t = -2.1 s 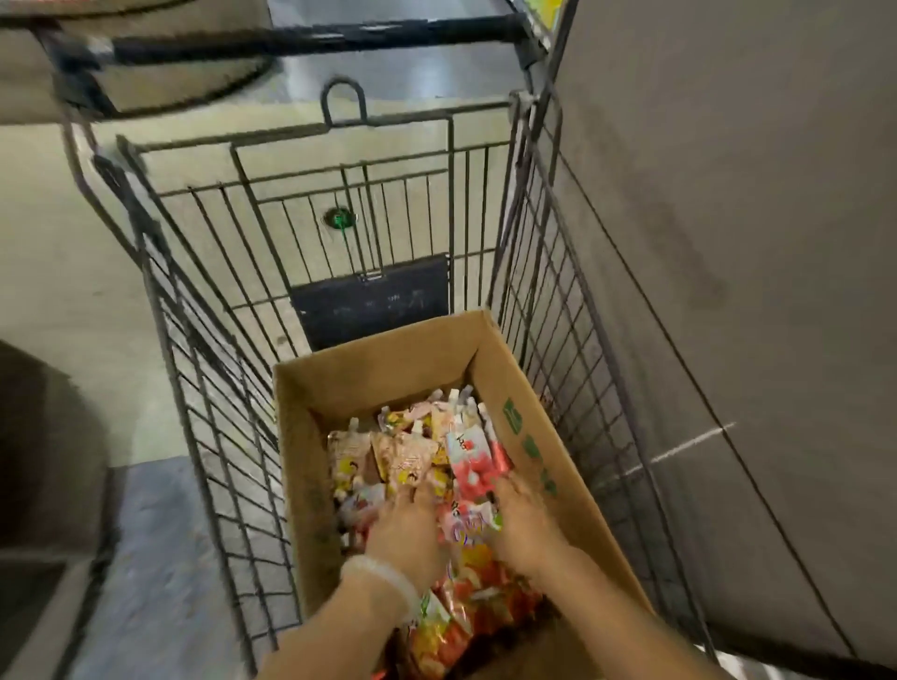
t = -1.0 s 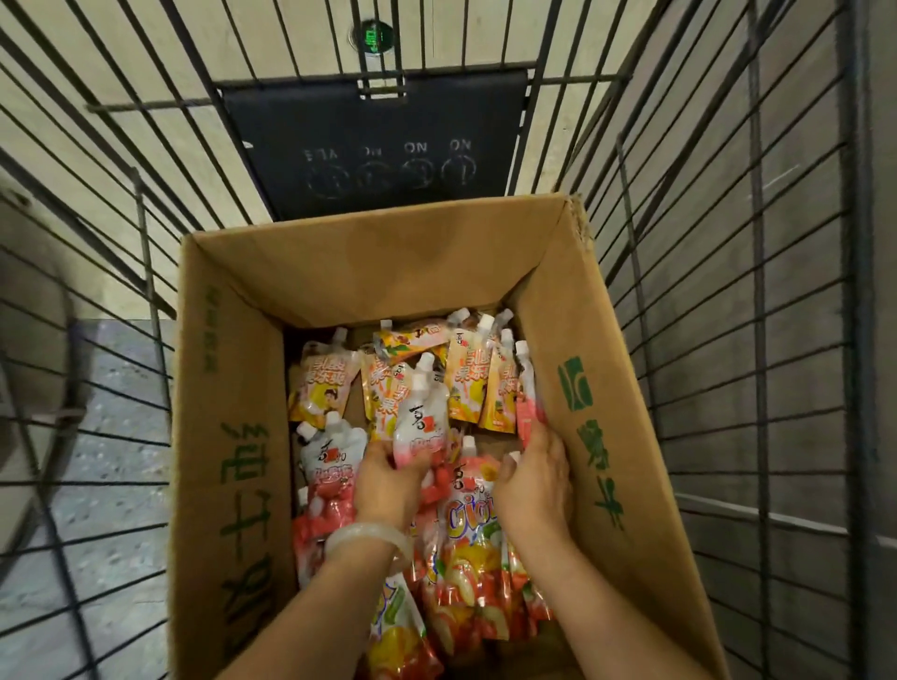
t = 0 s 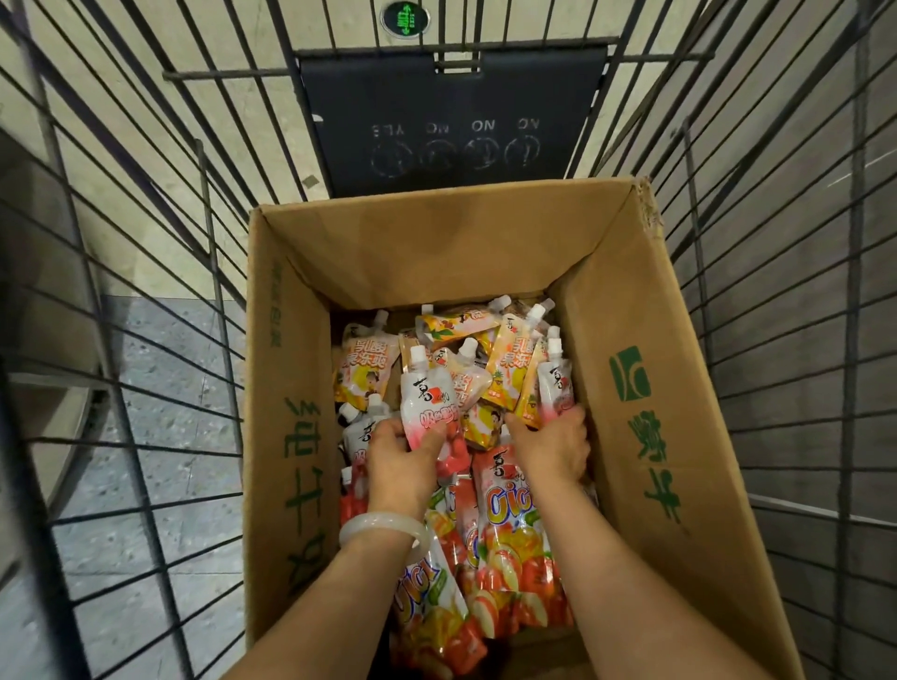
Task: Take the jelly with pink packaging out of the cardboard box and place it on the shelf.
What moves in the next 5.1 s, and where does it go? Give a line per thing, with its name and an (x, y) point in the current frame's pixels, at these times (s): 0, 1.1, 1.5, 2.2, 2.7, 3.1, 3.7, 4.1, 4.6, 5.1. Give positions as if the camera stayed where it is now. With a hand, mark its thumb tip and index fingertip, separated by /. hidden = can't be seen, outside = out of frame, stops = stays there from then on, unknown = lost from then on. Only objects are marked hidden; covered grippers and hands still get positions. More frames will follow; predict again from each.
pink jelly pouch: (429, 407) (429, 419) (332, 412) hidden hidden hidden hidden hidden hidden hidden
pink jelly pouch: (556, 388) (509, 401) (515, 362) hidden hidden hidden hidden hidden hidden hidden
left hand: (442, 422)/(427, 421) (434, 428)/(436, 408) (418, 489)/(370, 374) unknown
right hand: (507, 412)/(579, 402) (488, 425)/(495, 399) (498, 412)/(484, 366) unknown

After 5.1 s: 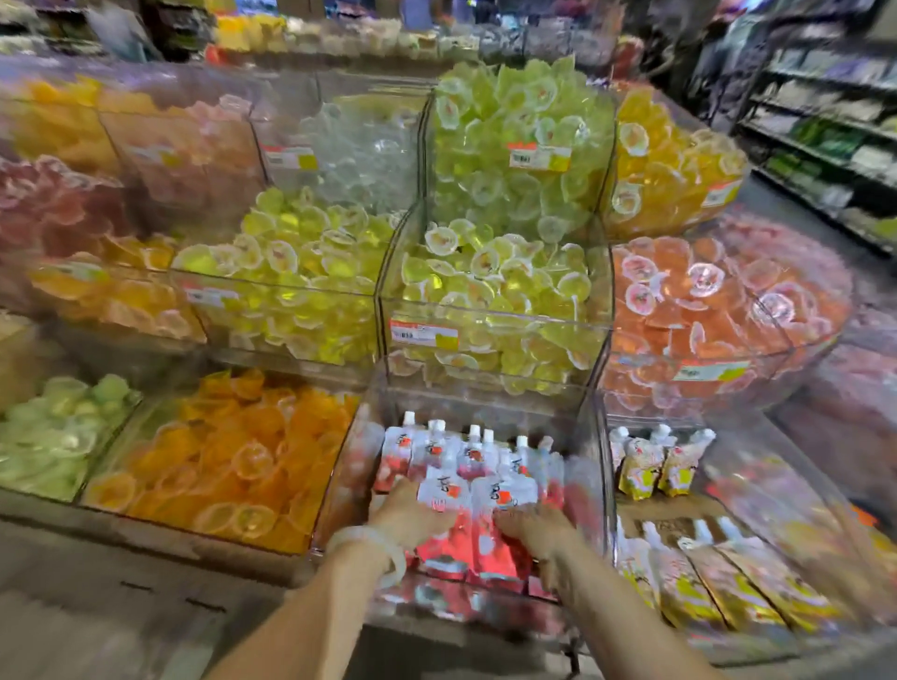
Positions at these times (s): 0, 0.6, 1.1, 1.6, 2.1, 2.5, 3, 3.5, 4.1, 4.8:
pink jelly pouch: (444, 520) (473, 540) (483, 545) (499, 502) (541, 473) (534, 472) (517, 473) (490, 454) (483, 469) (510, 479)
pink jelly pouch: (502, 524) (525, 550) (532, 545) (535, 568) stops
left hand: (469, 507)/(441, 505) (464, 542)/(435, 499) (473, 560)/(473, 498) (482, 501)/(496, 473) (526, 502)/(525, 457) (509, 478)/(515, 455) (519, 466)/(498, 440) (476, 443)/(489, 428) (468, 459)/(479, 443) (497, 467)/(509, 452)
right hand: (476, 524)/(495, 527) (526, 539)/(557, 517) (532, 568)/(530, 569) (498, 519)/(514, 507) (533, 503)/(535, 493) (531, 503)/(529, 485) (525, 552)/(503, 529) (521, 551)/(488, 518) (507, 560)/(514, 496) (553, 552)/(540, 533)

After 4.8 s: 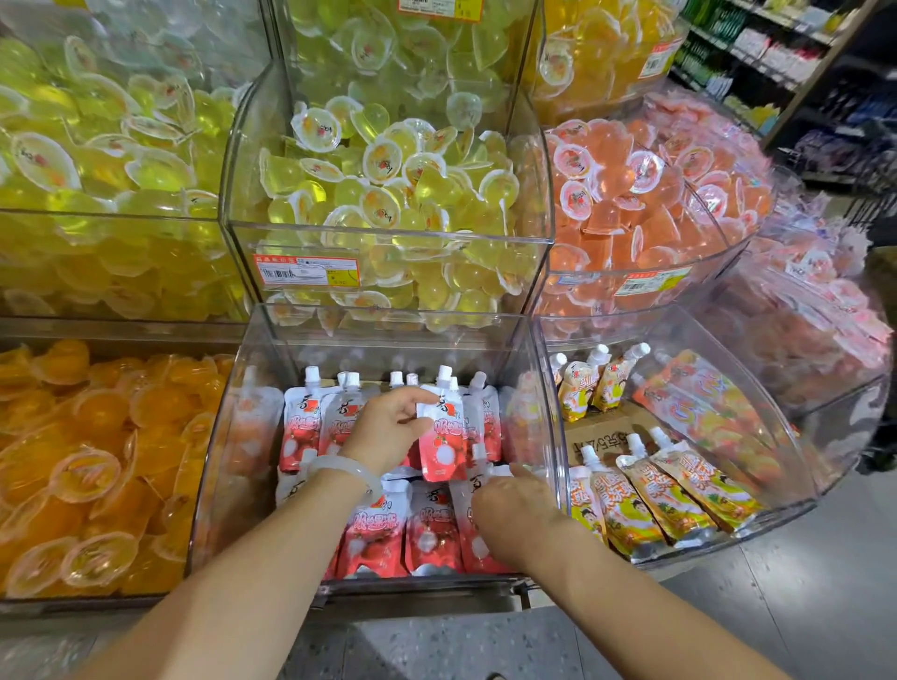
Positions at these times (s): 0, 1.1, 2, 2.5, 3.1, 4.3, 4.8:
left hand: (427, 420)/(439, 403) (425, 454)/(408, 390) (826, 502)/(823, 388) outside outside outside outside
right hand: (499, 509)/(481, 485) (425, 510)/(449, 405) (815, 504)/(848, 399) outside outside outside outside

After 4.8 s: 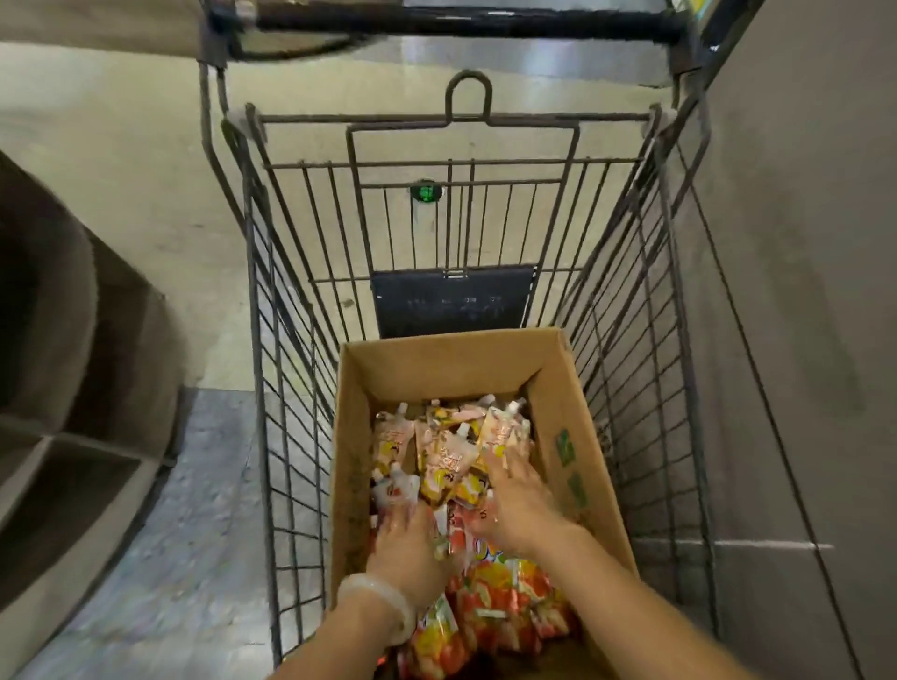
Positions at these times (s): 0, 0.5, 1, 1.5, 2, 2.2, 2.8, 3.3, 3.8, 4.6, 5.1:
pink jelly pouch: (397, 496) (397, 494) (420, 523) (400, 578) (394, 550) (401, 526) outside hidden hidden hidden hidden
pink jelly pouch: hidden hidden (393, 488) (398, 503) (450, 492) (464, 481) (214, 580) hidden hidden hidden hidden
left hand: (465, 545)/(425, 498) (398, 517)/(389, 521) (447, 533)/(430, 535) (431, 581)/(419, 586) (424, 553)/(411, 549) (430, 529)/(419, 519) (128, 641)/(140, 584) unknown
right hand: (473, 515)/(485, 437) (395, 506)/(409, 493) (434, 481)/(423, 508) (390, 523)/(417, 519) (449, 522)/(443, 500) (458, 521)/(447, 492) (182, 659)/(192, 550) unknown

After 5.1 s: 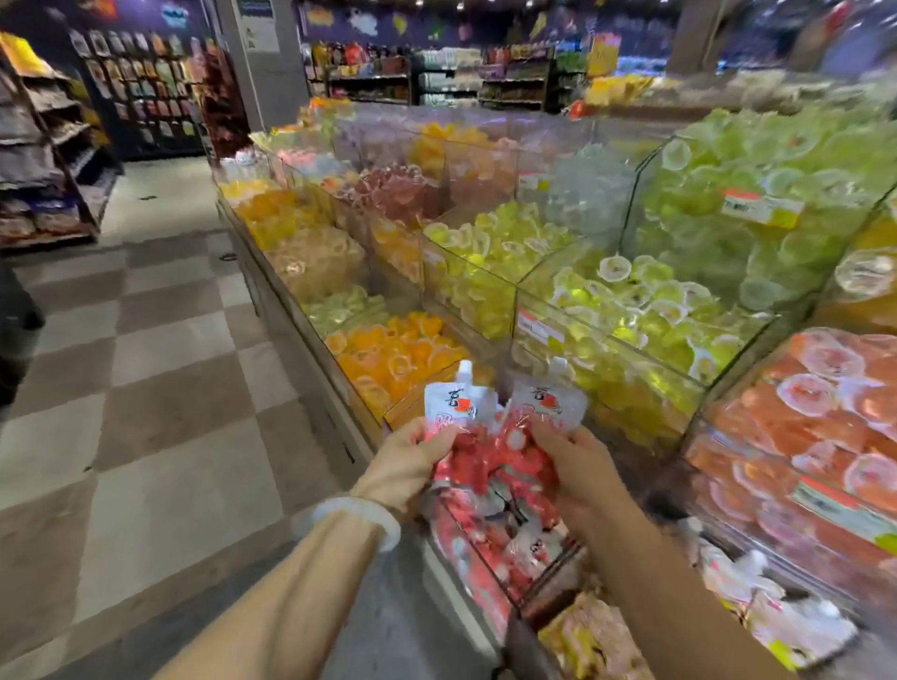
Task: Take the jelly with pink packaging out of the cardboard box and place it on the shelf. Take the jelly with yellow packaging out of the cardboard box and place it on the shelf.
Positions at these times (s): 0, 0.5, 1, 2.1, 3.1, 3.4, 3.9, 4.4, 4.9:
pink jelly pouch: (460, 430) (468, 380) (436, 414) (431, 420) (431, 420) hidden hidden hidden hidden
pink jelly pouch: (538, 436) (535, 476) (499, 519) (489, 517) (489, 517) hidden hidden hidden hidden
left hand: (455, 432)/(460, 441) (486, 452)/(493, 450) (473, 482)/(471, 467) (452, 495)/(498, 458) (539, 455)/(594, 404) (672, 631)/(763, 546) unknown
right hand: (523, 419)/(518, 418) (524, 472)/(536, 476) (503, 515)/(505, 521) (469, 517)/(532, 483) (546, 442)/(609, 413) (690, 616)/(826, 609) unknown

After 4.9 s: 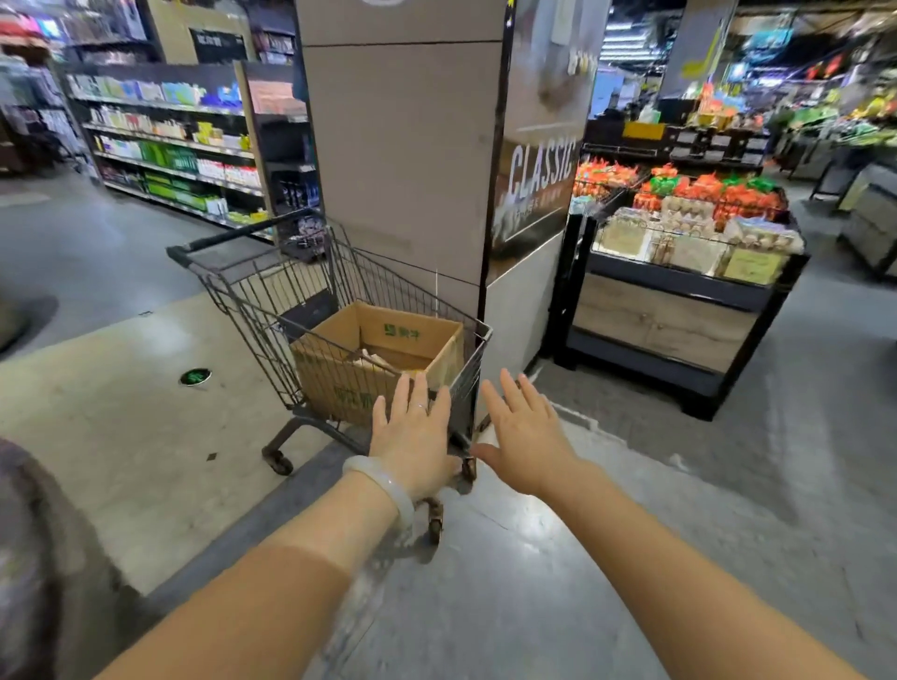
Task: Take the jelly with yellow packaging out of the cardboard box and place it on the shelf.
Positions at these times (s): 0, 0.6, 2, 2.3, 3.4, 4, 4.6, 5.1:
yellow jelly pouch: hidden hidden (364, 375) (362, 382) (335, 301) (369, 285) (533, 521) hidden
yellow jelly pouch: hidden hidden (371, 364) (372, 373) (347, 296) (350, 288) (401, 510) outside
left hand: (461, 445)/(443, 373) (400, 313)/(377, 281) (370, 376)/(348, 380) (370, 381)/(350, 390) (338, 296)/(334, 301) (379, 294)/(353, 286) (518, 511)/(496, 554) unknown
right hand: (466, 438)/(482, 370) (416, 311)/(413, 282) (380, 366)/(383, 357) (377, 368)/(389, 374) (342, 287)/(341, 294) (362, 279)/(349, 279) (436, 491)/(422, 495) unknown

